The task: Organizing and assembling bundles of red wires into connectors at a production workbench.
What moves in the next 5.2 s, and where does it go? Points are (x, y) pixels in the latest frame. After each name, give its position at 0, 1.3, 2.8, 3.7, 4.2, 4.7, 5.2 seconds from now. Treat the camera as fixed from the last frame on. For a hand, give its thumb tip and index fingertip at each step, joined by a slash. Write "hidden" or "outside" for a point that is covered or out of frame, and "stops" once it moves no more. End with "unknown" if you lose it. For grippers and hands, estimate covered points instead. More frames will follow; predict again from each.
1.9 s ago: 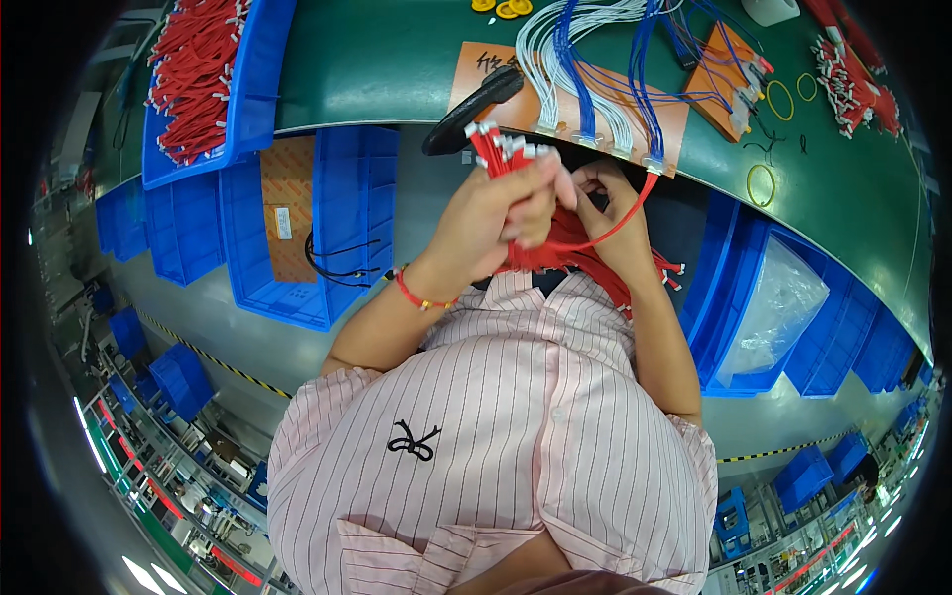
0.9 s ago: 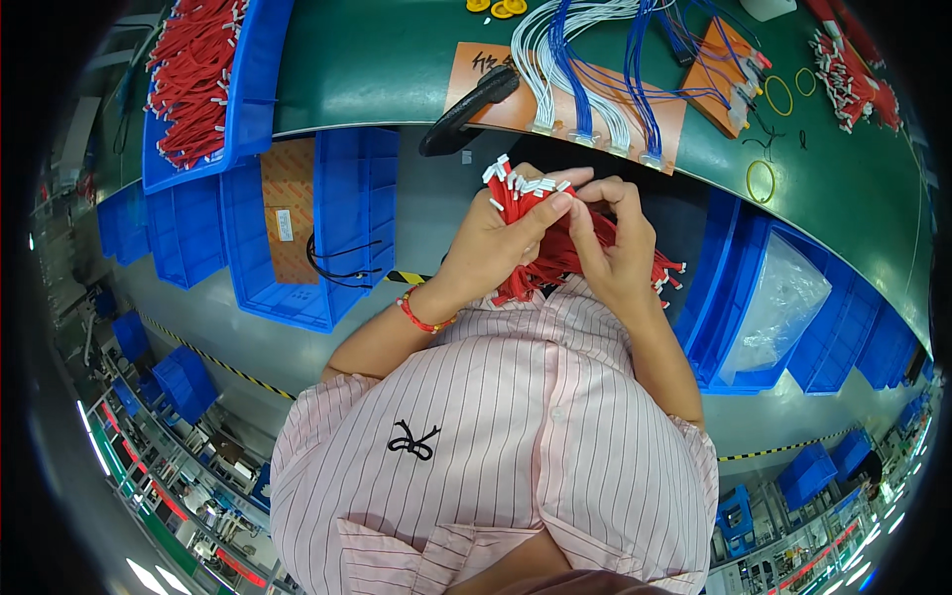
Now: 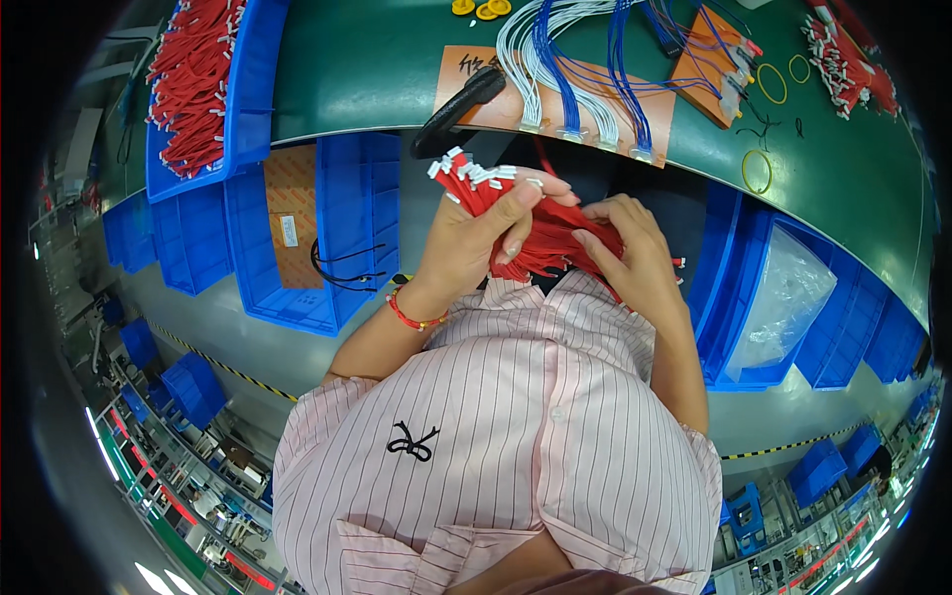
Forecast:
bundle of red wires with white connectors: (506, 223) (383, 378) hidden hidden hidden hidden hidden
left hand: (525, 180)/(557, 185) (255, 415)/(310, 422) (525, 165)/(557, 177) (527, 140)/(549, 155) (505, 143)/(537, 153) (514, 159)/(544, 173) (511, 153)/(541, 165)
right hand: (583, 236)/(594, 215) (593, 234)/(578, 251) (610, 241)/(589, 244) (637, 176)/(607, 171) (654, 174)/(619, 173) stops

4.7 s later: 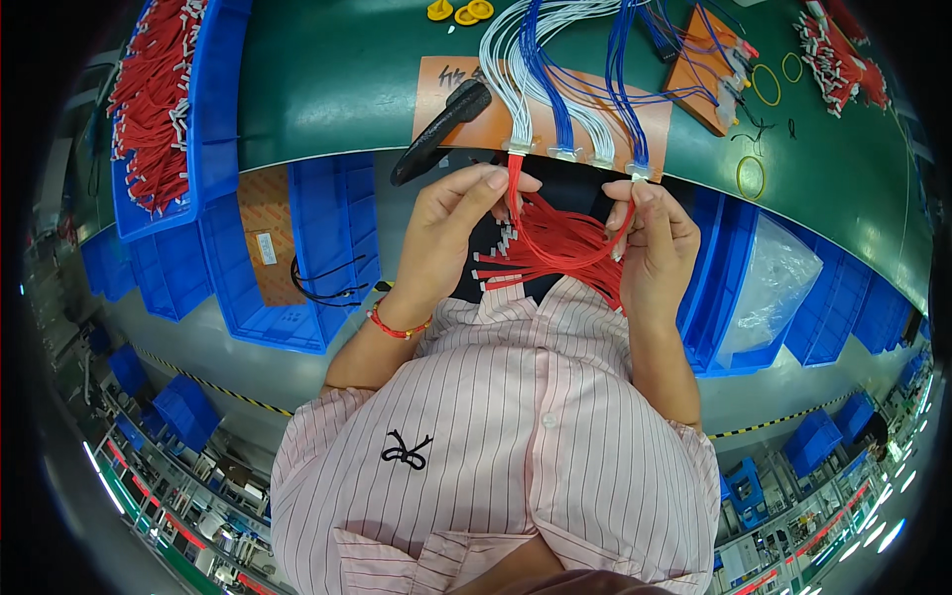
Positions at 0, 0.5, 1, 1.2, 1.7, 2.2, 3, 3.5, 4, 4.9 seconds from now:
red wire with white connectors: (564, 265) (566, 261) (564, 270) (563, 265) (595, 275) (498, 278) (551, 276) (553, 279) (580, 305) (470, 259)
red wire with white connectors: hidden hidden hidden hidden (569, 209) (584, 228) (644, 245) (775, 304) (753, 286) (540, 240)
left hand: (500, 177)/(531, 188) (496, 170)/(527, 179) (499, 150)/(546, 171) (515, 146)/(560, 177) (535, 208)/(546, 263) (513, 211)/(541, 216) (578, 270)/(585, 266) (573, 267)/(571, 262) (578, 283)/(586, 269) (427, 175)/(462, 184)
right hand: (648, 187)/(610, 187) (645, 189)/(610, 188) (655, 186)/(611, 180) (648, 195)/(611, 190) (570, 208)/(575, 208) (596, 232)/(601, 234) (664, 257)/(652, 262) (808, 302)/(797, 295) (796, 282)/(784, 279) (643, 251)/(618, 243)

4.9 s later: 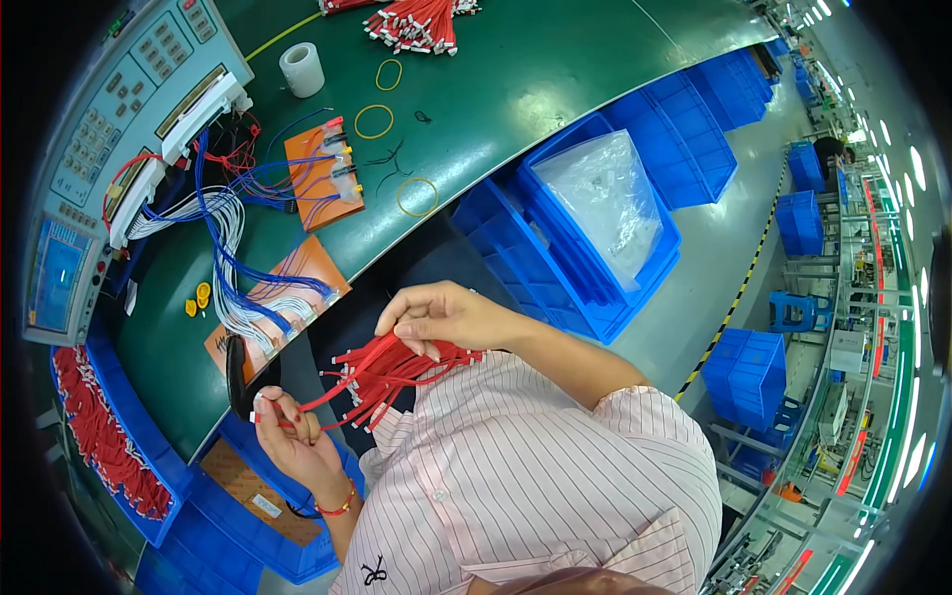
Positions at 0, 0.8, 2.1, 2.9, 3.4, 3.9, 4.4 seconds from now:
red wire with white connectors: (321, 428) (316, 406) (312, 394) (307, 402) (310, 405) (307, 413) (306, 469)
red wire with white connectors: (338, 387) (351, 402) (361, 395) (371, 389) (360, 403) (358, 381) (360, 383)
left hand: (258, 403)/(278, 393) (279, 375)/(296, 366) (290, 356)/(315, 350) (294, 363)/(313, 350) (290, 356)/(304, 344) (271, 371)/(301, 349) (245, 422)/(284, 395)
right hand: (400, 329)/(388, 339) (333, 323)/(324, 334) (344, 329)/(338, 330) (351, 319)/(348, 314) (381, 310)/(349, 330) (358, 297)/(351, 308) (356, 295)/(349, 310)

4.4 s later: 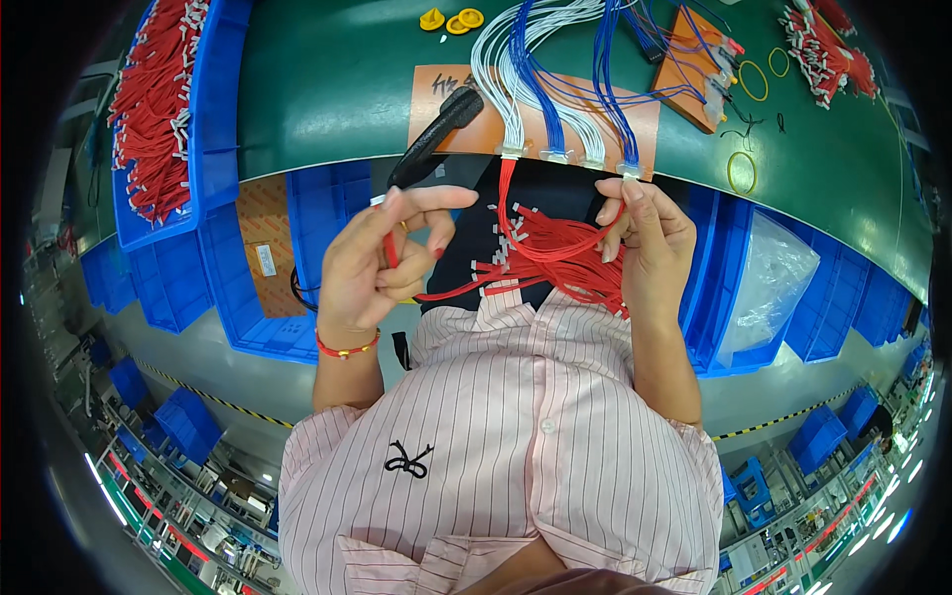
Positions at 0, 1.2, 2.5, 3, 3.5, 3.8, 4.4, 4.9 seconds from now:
red wire with white connectors: (416, 295) (493, 334) hidden hidden hidden hidden hidden hidden
red wire with white connectors: (550, 256) (515, 359) hidden hidden hidden hidden hidden hidden
small bunch of red wires: hidden hidden (451, 281) (472, 272) (475, 282) (424, 276) (488, 275) (476, 261)
red wire with white connectors: hidden (570, 264) (564, 200) (554, 248) (560, 261) (569, 245) (559, 229) (573, 241)
red wire with white connectors: hidden hidden (547, 206) (548, 255) (521, 252) (495, 242) (569, 249) (588, 236)
left hand: (385, 188)/(462, 196) (518, 250)/(526, 311) (474, 209)/(495, 233) (505, 200)/(531, 189) (478, 220)/(526, 235) (384, 213)/(430, 230) (524, 199)/(546, 186) (482, 171)/(511, 192)
right hand: (637, 186)/(604, 184) (583, 227)/(579, 234) (559, 222)/(565, 217) (545, 255)/(549, 213) (558, 239)/(539, 241) (632, 200)/(591, 196) (556, 236)/(559, 223) (636, 245)/(614, 235)

